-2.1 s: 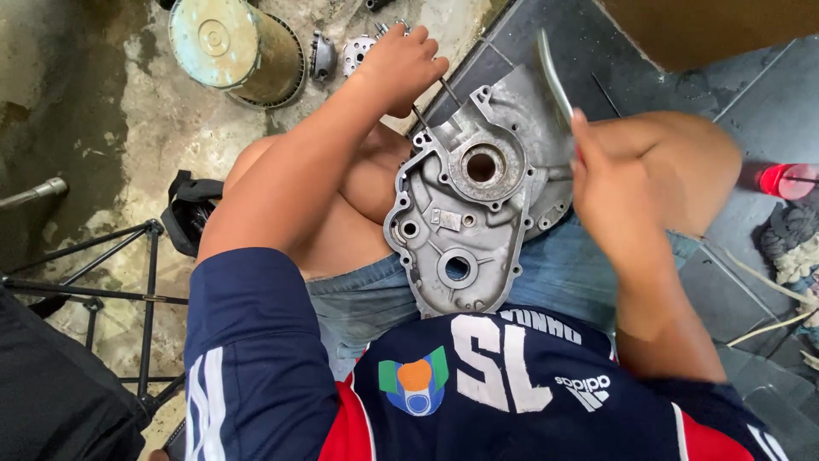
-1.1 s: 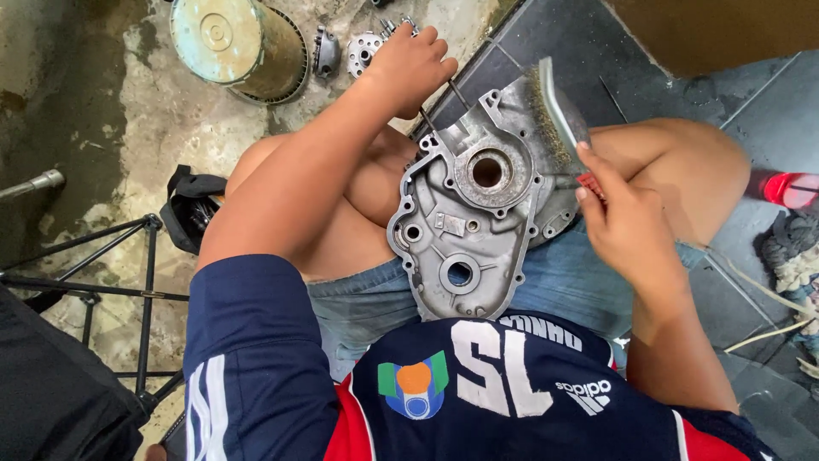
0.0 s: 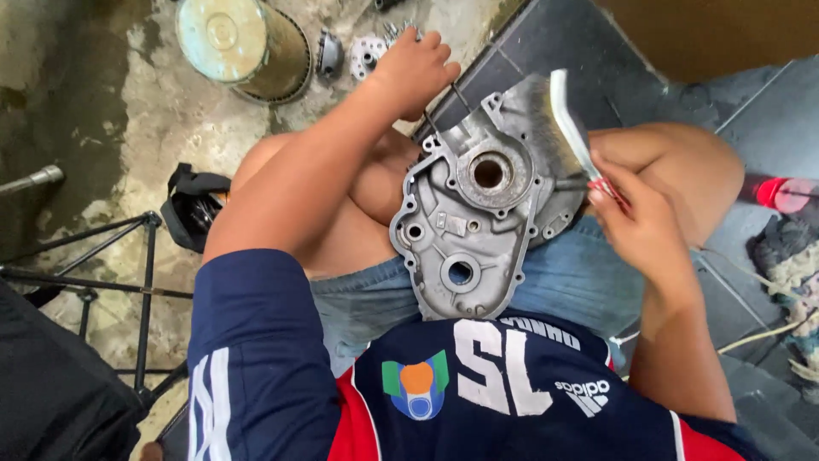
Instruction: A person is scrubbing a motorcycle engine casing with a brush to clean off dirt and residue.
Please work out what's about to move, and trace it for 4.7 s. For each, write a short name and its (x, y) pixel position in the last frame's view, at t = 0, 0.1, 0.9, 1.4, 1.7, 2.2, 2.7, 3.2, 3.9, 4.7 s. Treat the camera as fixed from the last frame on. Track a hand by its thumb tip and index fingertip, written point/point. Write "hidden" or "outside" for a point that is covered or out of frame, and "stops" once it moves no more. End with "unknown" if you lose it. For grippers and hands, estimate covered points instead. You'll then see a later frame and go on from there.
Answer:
wire brush with white and red handle: (576, 143) (580, 149) (549, 72) (550, 100) (569, 129) (556, 95) (565, 65) (559, 82) (552, 61) (569, 114)
right hand: (597, 199)/(592, 159) (603, 198)/(597, 162) (573, 128)/(568, 89) (573, 146)/(571, 109) (589, 179)/(588, 141) (580, 146)/(579, 109) (583, 123)/(584, 83) (579, 136)/(579, 98) (572, 112)/(571, 73) (595, 169)/(594, 130)

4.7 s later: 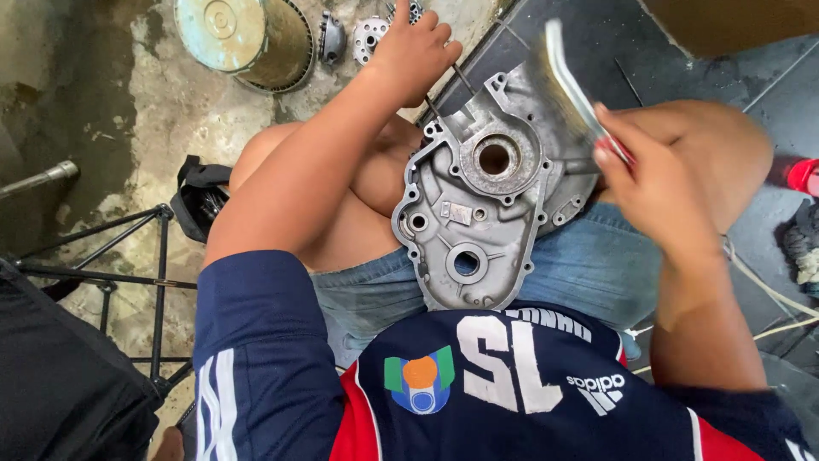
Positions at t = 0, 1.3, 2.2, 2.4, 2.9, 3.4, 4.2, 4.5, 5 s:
wire brush with white and red handle: (576, 96) (603, 125) (557, 67) (571, 97) (565, 76) (560, 50) (576, 105) (559, 69) (590, 102)
right hand: (605, 155)/(604, 113) (629, 180)/(632, 140) (581, 120)/(580, 79) (599, 152)/(598, 110) (589, 133)/(590, 91) (586, 111)/(586, 68) (609, 159)/(604, 119) (592, 122)/(590, 82) (618, 153)/(617, 120)

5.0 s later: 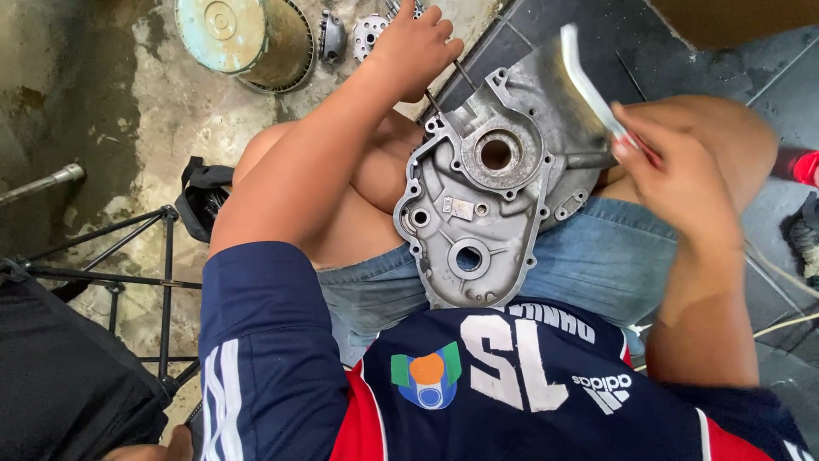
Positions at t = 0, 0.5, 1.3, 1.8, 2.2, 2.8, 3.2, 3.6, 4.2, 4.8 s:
wire brush with white and red handle: (591, 97) (602, 120) (590, 84) (608, 115) (566, 57) (571, 66) (552, 48) (578, 116) (594, 120) (595, 116)
right hand: (619, 149)/(618, 115) (628, 169)/(626, 134) (616, 135)/(613, 100) (634, 167)/(630, 129) (593, 111)/(593, 70) (593, 122)/(594, 83) (579, 110)/(581, 67) (604, 179)/(606, 136) (613, 178)/(617, 135) (614, 176)/(616, 132)

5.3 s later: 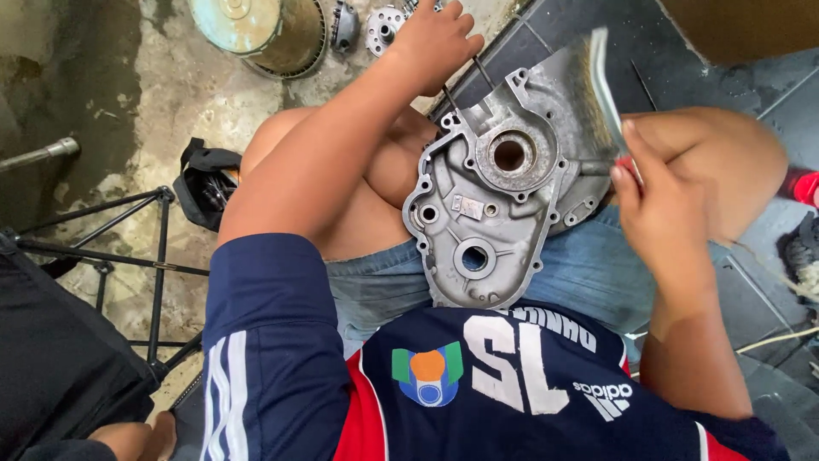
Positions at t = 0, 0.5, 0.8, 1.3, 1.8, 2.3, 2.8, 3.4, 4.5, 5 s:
wire brush with white and red handle: (607, 110) (606, 78) (623, 95) (629, 128) (626, 107) (613, 87) (588, 51) (588, 56) (572, 60) (583, 78)
right hand: (621, 170)/(629, 127) (625, 138)/(630, 96) (642, 147)/(639, 112) (647, 180)/(645, 146) (644, 153)/(640, 121) (631, 140)/(631, 110) (614, 109)/(613, 73) (612, 114)/(612, 78) (594, 113)/(595, 73) (611, 130)/(612, 93)

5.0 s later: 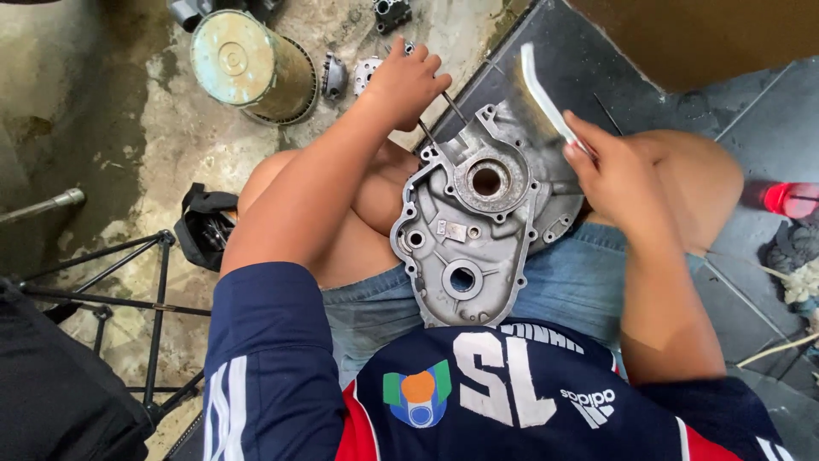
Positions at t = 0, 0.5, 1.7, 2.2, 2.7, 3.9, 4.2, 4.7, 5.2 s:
wire brush with white and red handle: (546, 110) (562, 133) (543, 100) (558, 123) (561, 129) (561, 150) (520, 78) (549, 97) (570, 141)
right hand: (576, 155)/(574, 122) (588, 182)/(589, 148) (563, 147)/(556, 114) (582, 170)/(576, 139) (584, 181)/(580, 148) (585, 199)/(586, 163) (547, 129)/(544, 92) (574, 145)/(575, 110) (587, 192)/(592, 156)

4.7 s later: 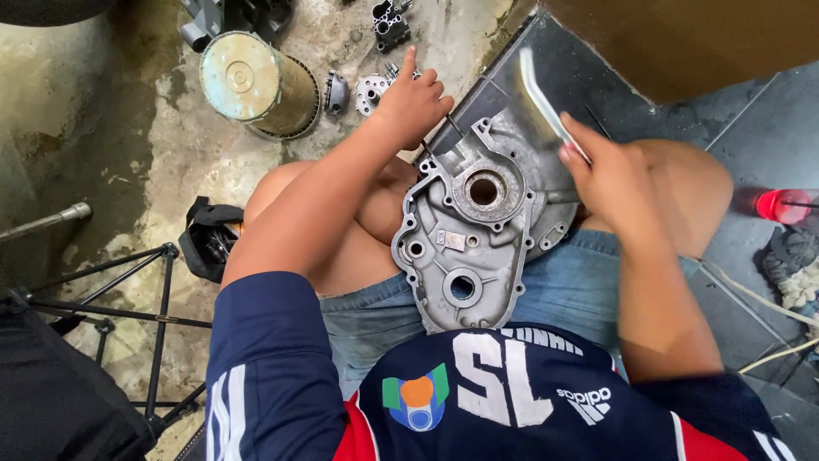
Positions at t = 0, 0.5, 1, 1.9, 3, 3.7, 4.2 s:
wire brush with white and red handle: (545, 110) (567, 152) (564, 149) (582, 117) (547, 82) (580, 119) (563, 92)
silver engine casing half: (477, 227) (477, 228) (478, 225) (494, 228) (478, 224) stops
left hand: (411, 122)/(431, 103) (411, 123)/(431, 104) (417, 123)/(436, 102) (531, 237)/(540, 215) (399, 111)/(422, 90) (399, 106)/(421, 90) (403, 104)/(423, 90)
right hand: (571, 156)/(571, 122) (586, 201)/(589, 165) (581, 202)/(585, 165) (595, 170)/(598, 133) (568, 133)/(570, 100) (595, 165)/(598, 137) (583, 138)/(582, 109)

